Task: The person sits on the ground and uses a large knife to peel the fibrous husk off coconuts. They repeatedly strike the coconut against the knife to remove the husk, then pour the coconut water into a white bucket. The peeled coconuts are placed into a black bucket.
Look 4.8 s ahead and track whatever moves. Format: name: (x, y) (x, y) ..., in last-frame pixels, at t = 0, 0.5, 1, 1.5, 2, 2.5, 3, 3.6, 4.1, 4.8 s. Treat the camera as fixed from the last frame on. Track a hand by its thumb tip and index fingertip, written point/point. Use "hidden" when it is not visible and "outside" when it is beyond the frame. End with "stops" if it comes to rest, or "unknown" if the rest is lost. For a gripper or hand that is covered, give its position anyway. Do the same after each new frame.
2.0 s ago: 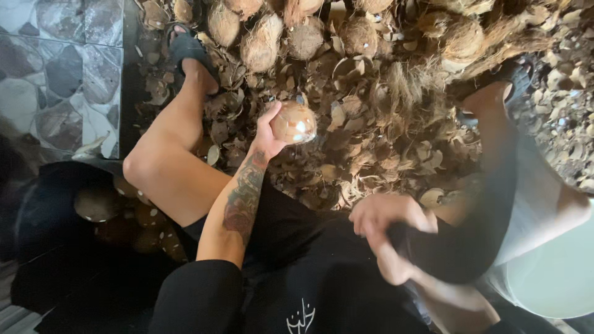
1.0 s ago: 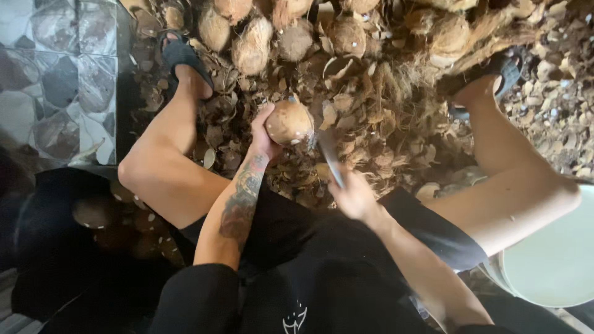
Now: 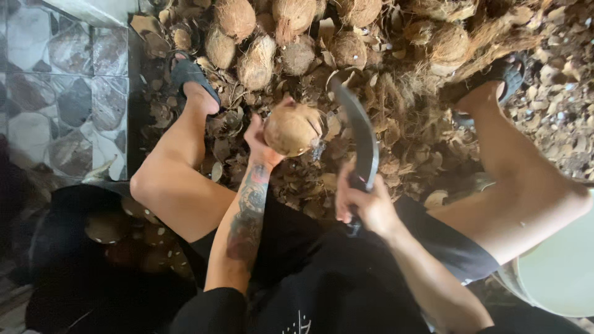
smooth brown peeled coconut: (293, 129) (293, 130) (297, 131) (297, 137) (301, 139) (297, 141) (306, 147) (268, 72) outside (97, 216)
large curved knife: (362, 144) (322, 156) (369, 189) (319, 185) (336, 154) (346, 118) (351, 117) (350, 124) stops
left hand: (266, 112)/(283, 106) (272, 120)/(284, 113) (278, 117)/(296, 118) (285, 118)/(295, 128) (291, 124)/(304, 126) (289, 126)/(296, 130) (315, 137)/(304, 130) (225, 62)/(258, 59) outside (52, 243)/(76, 222)
right hand: (337, 192)/(342, 196) (321, 192)/(326, 193) (341, 218)/(346, 211) (333, 208)/(332, 191) (338, 193)/(342, 189) (349, 158)/(356, 137) (348, 158)/(361, 135) (297, 76)/(293, 80) (56, 190)/(34, 173) (126, 226)/(115, 197)

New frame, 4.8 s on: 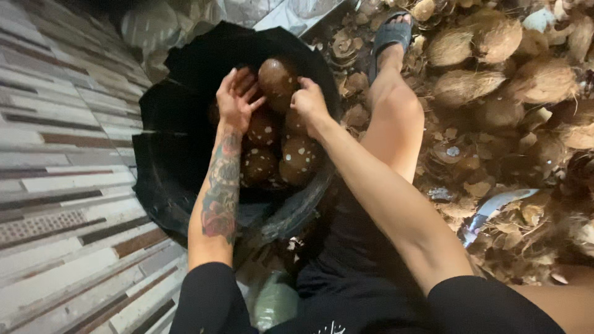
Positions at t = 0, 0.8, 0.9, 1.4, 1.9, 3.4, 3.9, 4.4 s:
smooth brown peeled coconut: (278, 80) (294, 89) stops
hairy husked coconut: (466, 87) (466, 87) (466, 87) (467, 82) (455, 87) (512, 187) (475, 182) (466, 183)
left hand: (235, 65)/(250, 66) (328, 9)/outside (421, 11)/outside (464, 109)/(442, 70) (408, 90)/(404, 71) (494, 161)/(509, 169) (490, 176)/(473, 160) (487, 188)/(475, 165)
right hand: (289, 109)/(295, 78) (451, 129)/(446, 110) (513, 156)/(510, 140) (580, 275)/(577, 266) (572, 247)/(562, 239) (546, 224)/(556, 236) (488, 213)/(498, 205) (483, 211)/(489, 205)

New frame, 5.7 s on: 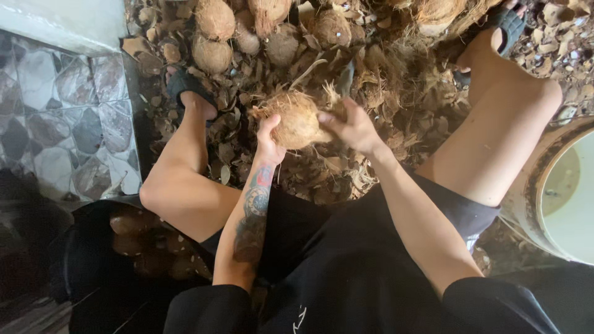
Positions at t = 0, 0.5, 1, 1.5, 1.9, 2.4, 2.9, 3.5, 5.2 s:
hairy husked coconut: (294, 121) (307, 127) (300, 131) (305, 135) (309, 150) (310, 137) (298, 128) (305, 111) (313, 120)
tuft of husk fibre: (329, 98) (343, 95) (333, 117) (339, 116) (345, 115) (352, 114) outside hidden hidden
left hand: (282, 120)/(284, 106) (297, 122)/(292, 112) (281, 115)/(296, 113) (299, 157)/(306, 103) (289, 179)/(315, 119) (324, 130)/(331, 103) (286, 125)/(318, 106) (289, 90)/(306, 92) (303, 103)/(314, 104)
right hand: (309, 126)/(322, 118) (341, 118)/(343, 113) (329, 138)/(341, 140) (320, 136)/(316, 147) (302, 135)/(304, 139) (363, 81)/(360, 115) outside (328, 85)/(332, 76) (449, 4)/(435, 24)

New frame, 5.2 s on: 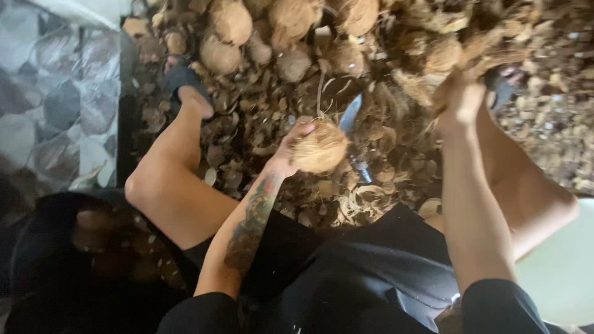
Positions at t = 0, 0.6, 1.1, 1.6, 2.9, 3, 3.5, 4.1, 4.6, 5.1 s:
hairy husked coconut: (318, 148) (307, 148) (319, 155) (319, 164) (327, 170) (328, 163) (334, 155) (322, 152) (308, 138) (289, 134)
tuft of husk fibre: (422, 88) (399, 93) hidden hidden hidden hidden hidden hidden hidden hidden
long strip of husk fibre: hidden hidden hidden (384, 149) (380, 119) (382, 118) (378, 105) (420, 79) (451, 71) (415, 95)
left hand: (312, 130)/(321, 132) (305, 122)/(315, 131) (316, 134)/(332, 139) (321, 172)/(341, 136) (328, 158)/(341, 143) (328, 162)/(343, 143) (337, 169)/(333, 134) (313, 152)/(317, 126) (291, 129)/(306, 121) (263, 122)/(287, 114)
right hand: (461, 66)/(445, 80) (293, 142)/(297, 145) (363, 105)/(348, 150) (440, 103)/(403, 146) (349, 136)/(353, 148) (354, 127)/(356, 142) (383, 103)/(375, 104) (472, 47)/(467, 57) (414, 102)/(415, 106) (345, 167)/(362, 159)

